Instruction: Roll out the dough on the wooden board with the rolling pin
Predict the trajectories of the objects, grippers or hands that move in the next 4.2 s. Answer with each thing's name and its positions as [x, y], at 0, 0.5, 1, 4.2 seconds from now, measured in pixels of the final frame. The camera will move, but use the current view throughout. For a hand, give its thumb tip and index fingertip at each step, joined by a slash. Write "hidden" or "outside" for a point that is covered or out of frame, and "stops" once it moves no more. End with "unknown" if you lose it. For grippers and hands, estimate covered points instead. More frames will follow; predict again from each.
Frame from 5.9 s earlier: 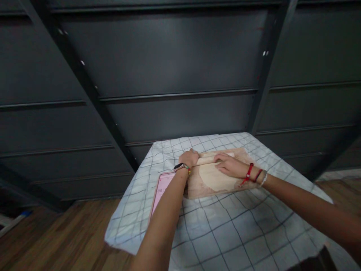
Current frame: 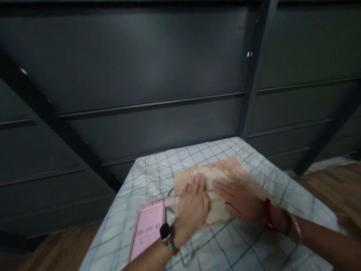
wooden rolling pin: [209, 196] [204, 178] [206, 174] [213, 160]
left hand: [201, 175]/[200, 165] [203, 173]/[201, 159] [202, 165]/[201, 153] [206, 164]/[205, 154]

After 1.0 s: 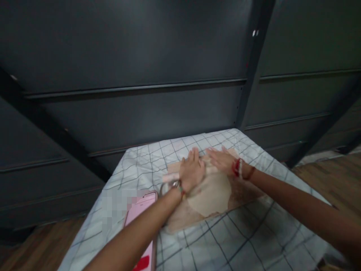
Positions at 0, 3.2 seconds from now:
wooden rolling pin: [204, 171] [212, 156]

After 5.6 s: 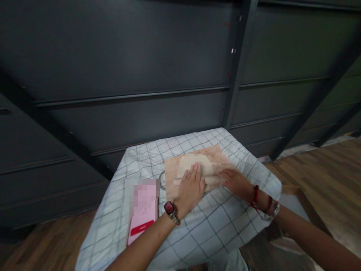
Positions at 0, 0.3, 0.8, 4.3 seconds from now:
wooden rolling pin: [206, 180] [207, 167] [204, 158] [198, 151]
left hand: [202, 180]/[200, 166] [199, 158]/[197, 147] [199, 154]/[196, 148] [192, 144]/[188, 141]
right hand: [220, 184]/[216, 177] [217, 158]/[218, 160] [209, 156]/[210, 153] unknown

